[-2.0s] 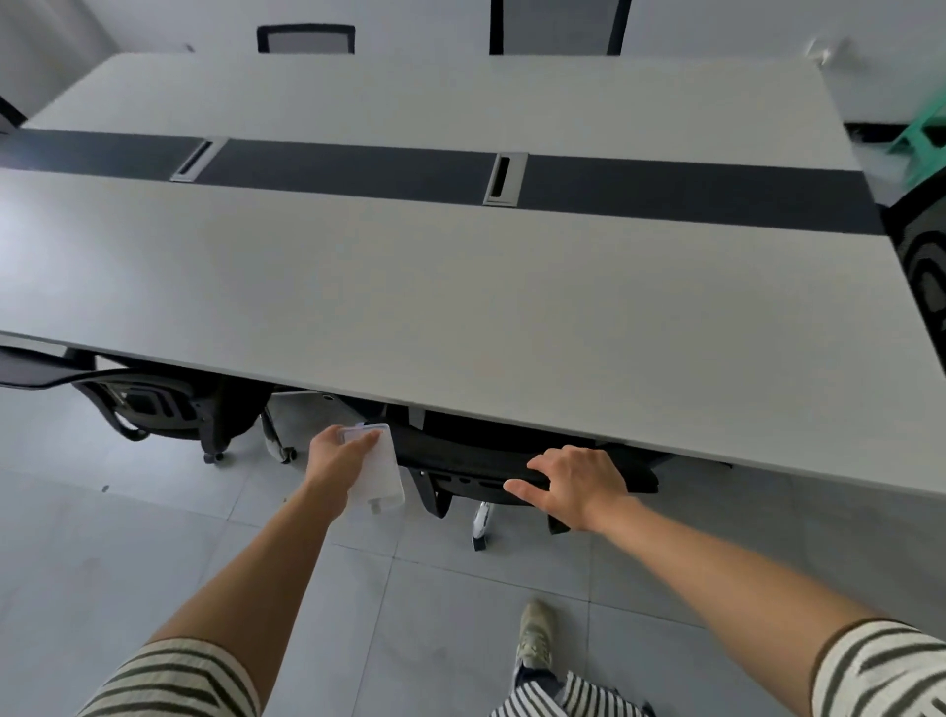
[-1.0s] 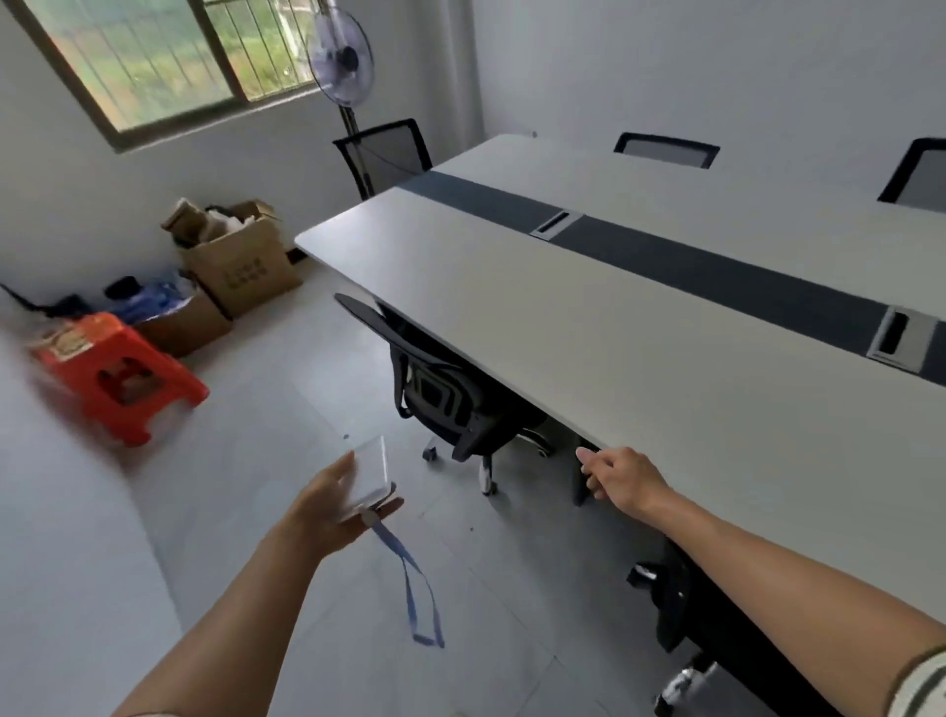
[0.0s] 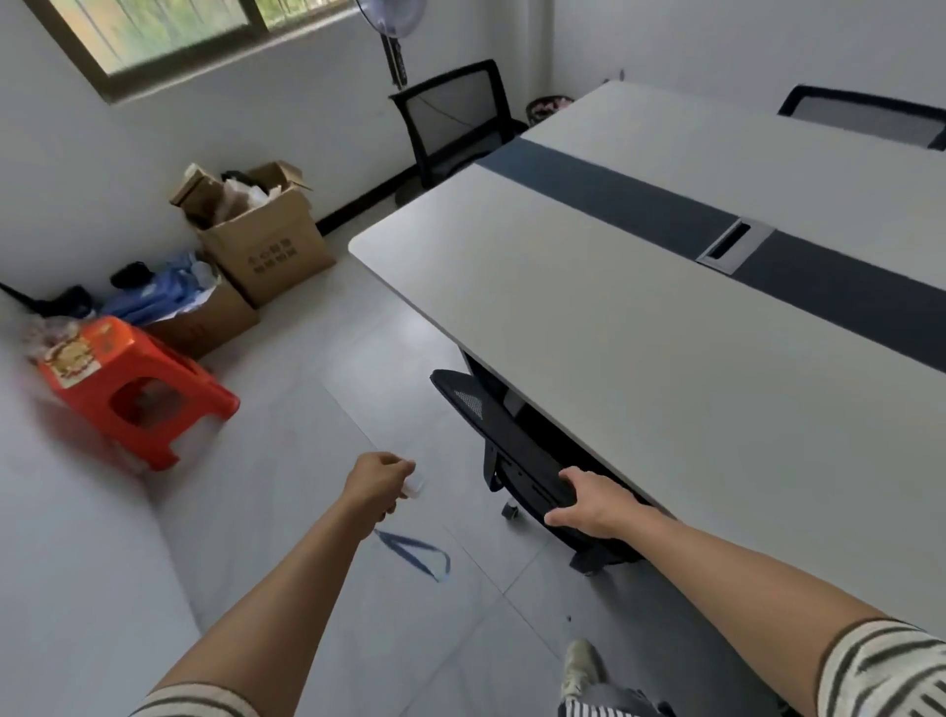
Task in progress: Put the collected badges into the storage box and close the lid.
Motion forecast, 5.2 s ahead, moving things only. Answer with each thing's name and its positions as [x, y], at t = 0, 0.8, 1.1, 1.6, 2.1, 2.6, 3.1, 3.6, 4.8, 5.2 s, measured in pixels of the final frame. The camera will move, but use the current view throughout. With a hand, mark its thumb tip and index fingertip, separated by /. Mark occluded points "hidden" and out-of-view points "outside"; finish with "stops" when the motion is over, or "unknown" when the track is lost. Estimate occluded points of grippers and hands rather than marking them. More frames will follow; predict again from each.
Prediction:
clear badge holder with blue lanyard: [406, 486] [402, 447] [348, 510] [280, 650] [338, 606] [404, 479] [392, 397] [338, 322] [227, 172] [262, 129]
black mesh office chair: [532, 466] [538, 502] [536, 540] [476, 657] [501, 620] [526, 503] [506, 431] [477, 407] stops
left hand: [408, 463]/[410, 479] [424, 427]/[403, 437] [395, 480]/[380, 473] [299, 606]/[289, 617] [349, 563]/[340, 582] [422, 435]/[413, 452] [409, 375]/[411, 378] [328, 318]/[338, 313] [224, 160]/[229, 164] [260, 116]/[266, 121]
right hand: [547, 519]/[563, 473] [536, 587]/[521, 525] [493, 678]/[486, 602] outside outside [576, 599]/[564, 544] [551, 486]/[547, 450] [420, 354]/[444, 348] [318, 171]/[328, 175] [338, 111]/[346, 111]

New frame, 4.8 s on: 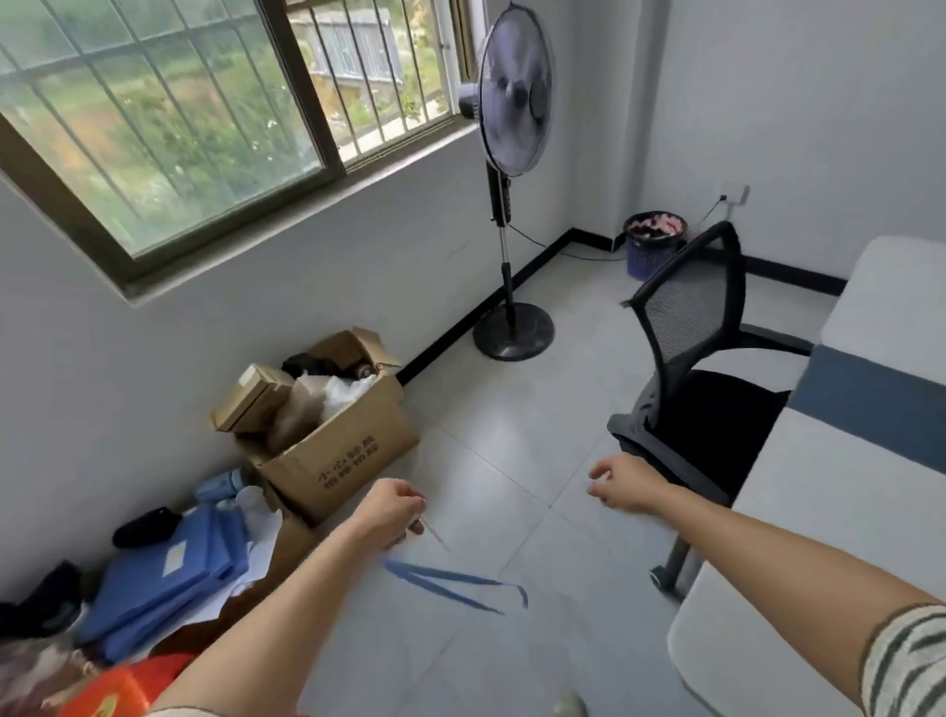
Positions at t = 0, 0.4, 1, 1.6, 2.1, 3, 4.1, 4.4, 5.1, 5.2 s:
clear badge holder with blue lanyard: [423, 532] [432, 383] [525, 259] [623, 237] [607, 243] [515, 253] [645, 257] [660, 264] [713, 194] [721, 183]
black mesh office chair: [709, 384] [709, 384] [674, 356] [688, 348] [632, 340] [534, 341] [672, 355] [696, 361] [693, 625] [693, 625]
left hand: [415, 504]/[423, 508] [428, 360]/[435, 365] [528, 246]/[533, 251] [632, 224]/[634, 229] [635, 239]/[623, 238] [539, 250]/[532, 251] [671, 254]/[666, 255] [704, 258]/[697, 258] [727, 183]/[720, 187] [733, 173]/[725, 177]
right hand: [585, 493]/[589, 485] [565, 346]/[566, 337] [647, 265]/[689, 267] [642, 277]/[667, 281] [575, 292]/[598, 292] [479, 283]/[499, 285] [625, 295]/[642, 298] [649, 293]/[669, 302] [736, 210]/[751, 235] [751, 202]/[766, 225]

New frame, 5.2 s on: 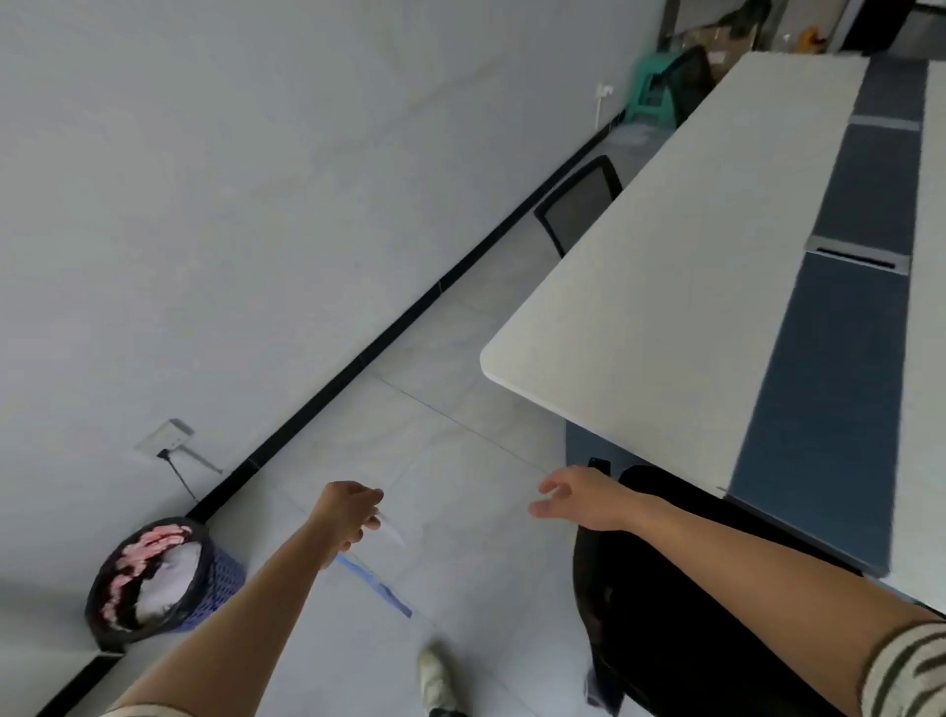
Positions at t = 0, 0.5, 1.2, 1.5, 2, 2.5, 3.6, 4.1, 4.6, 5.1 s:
clear badge holder with blue lanyard: [386, 528] [320, 390] [381, 231] [407, 185] [468, 160] [531, 149] [478, 185] [483, 180] [557, 168] [571, 167]
black mesh office chair: [578, 204] [578, 204] [578, 204] [578, 204] [570, 202] [590, 227] [509, 242] [519, 242] [569, 242] [592, 241]
left hand: [374, 501]/[374, 515] [316, 364]/[316, 375] [380, 217]/[379, 223] [411, 170]/[409, 178] [478, 150]/[477, 153] [536, 142]/[534, 147] [497, 179]/[495, 181] [508, 176]/[504, 174] [565, 167]/[562, 169] [592, 163]/[594, 160]
right hand: [526, 509]/[540, 492] [437, 380]/[455, 379] [477, 239]/[486, 244] [498, 212]/[506, 222] [533, 181]/[555, 188] [549, 201]/[575, 205] [450, 213]/[470, 215] [463, 212]/[483, 212] [521, 214]/[543, 216] [554, 210]/[573, 214]

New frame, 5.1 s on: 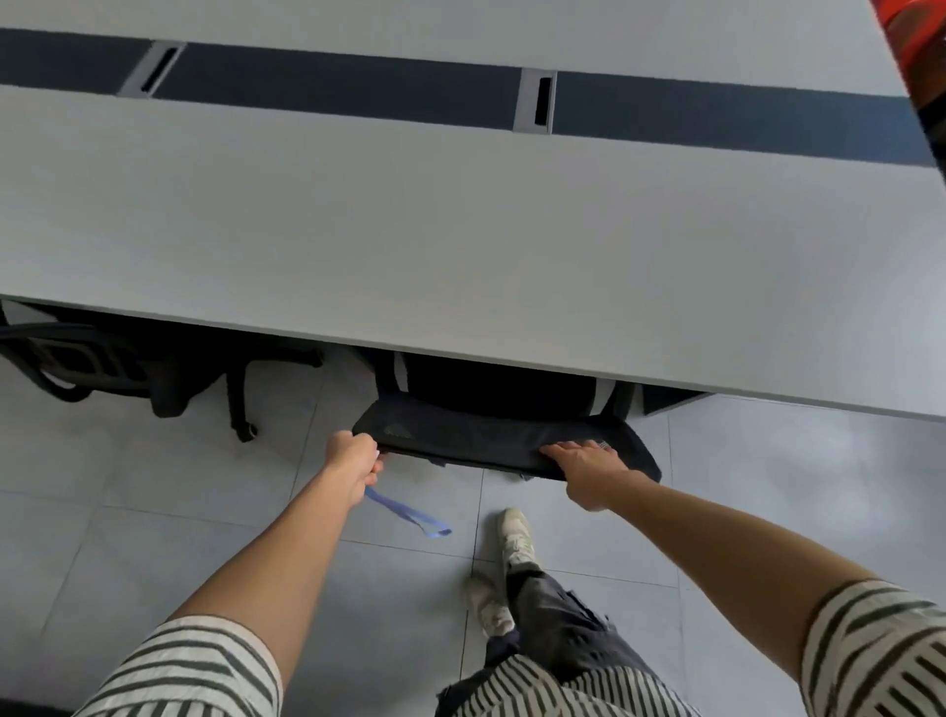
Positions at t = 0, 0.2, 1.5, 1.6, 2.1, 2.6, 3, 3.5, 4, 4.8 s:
clear badge holder with blue lanyard: [387, 503] [357, 479] outside outside outside outside outside outside outside outside
black mesh office chair: [503, 421] [482, 420] hidden hidden hidden [407, 407] stops
black mesh office chair: [118, 362] [118, 362] outside outside outside [10, 365] outside outside outside outside
left hand: [361, 456]/[370, 449] [334, 440]/[348, 431] outside outside outside outside outside outside outside outside
right hand: [581, 478]/[544, 443] [535, 496]/[516, 451] outside outside outside outside outside outside outside outside

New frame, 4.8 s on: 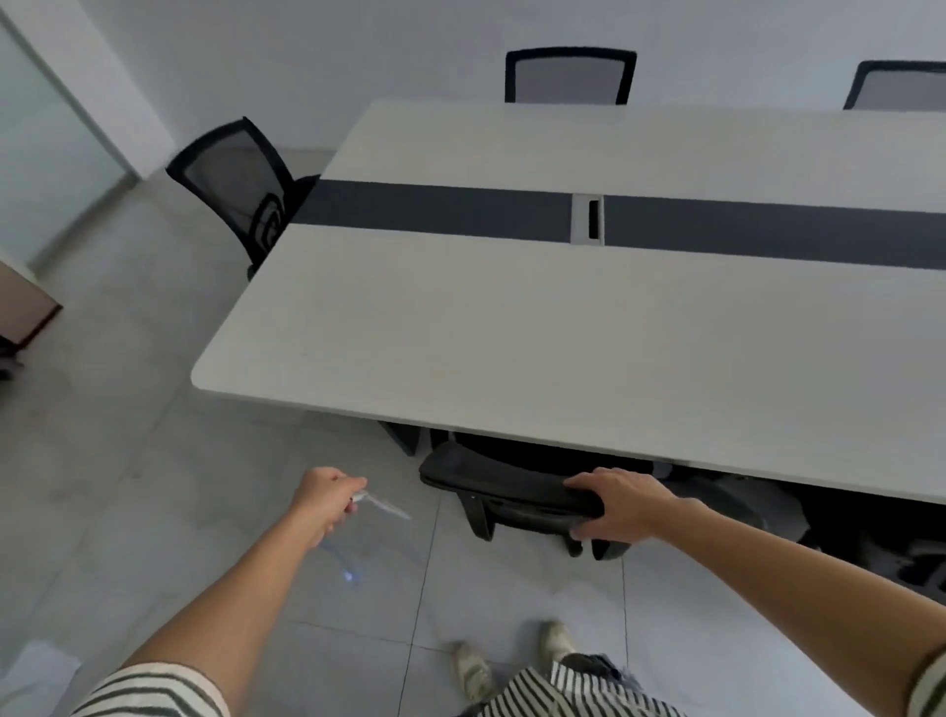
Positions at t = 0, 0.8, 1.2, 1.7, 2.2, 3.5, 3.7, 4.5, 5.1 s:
clear badge holder with blue lanyard: [383, 506] [49, 587] outside outside outside outside outside outside outside
left hand: [362, 485]/[352, 494] outside outside outside outside outside outside outside outside
right hand: [569, 529]/[563, 482] [79, 498]/[104, 486] outside outside outside outside outside outside outside

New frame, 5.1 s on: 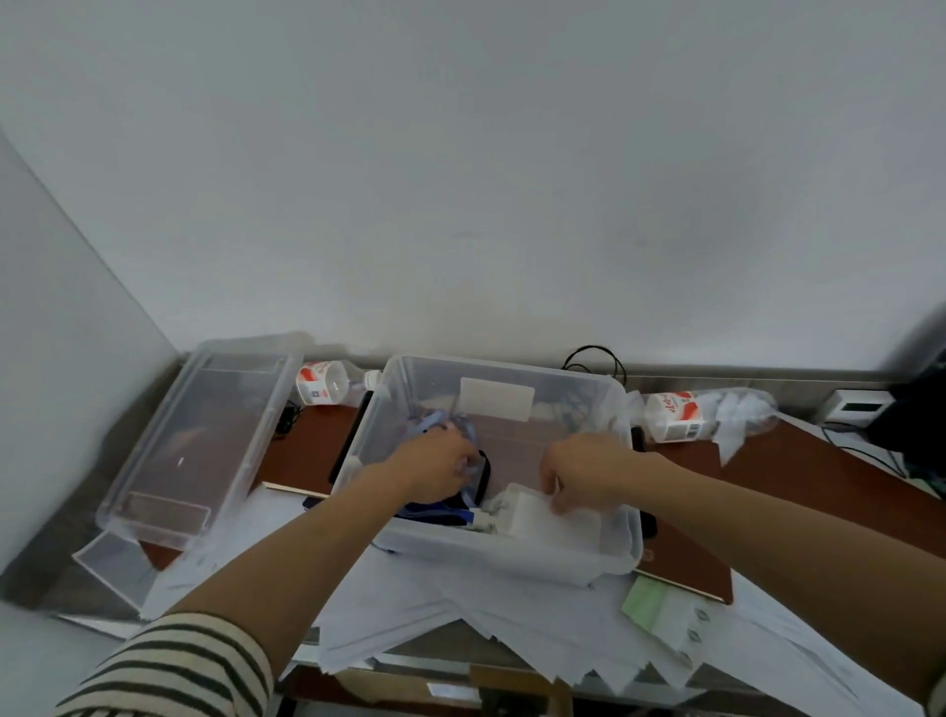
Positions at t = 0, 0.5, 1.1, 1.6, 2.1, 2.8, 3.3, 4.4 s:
clear plastic box lid: [204, 441] [204, 441] [204, 441] [207, 444] [222, 408] [494, 445] stops
left hand: [462, 465]/[471, 466] [425, 494]/[445, 480] [198, 491]/[202, 494] [151, 533]/[155, 551] [111, 478]/[110, 480] [370, 410]/[365, 417] [386, 401]/[378, 402] [390, 387]/[372, 401]
right hand: [552, 507]/[548, 490] [548, 519]/[549, 488] [370, 355]/[369, 352] [268, 362]/[285, 342] [297, 334]/[305, 318] [617, 418]/[655, 473] [608, 432]/[644, 423] [599, 426]/[627, 431]

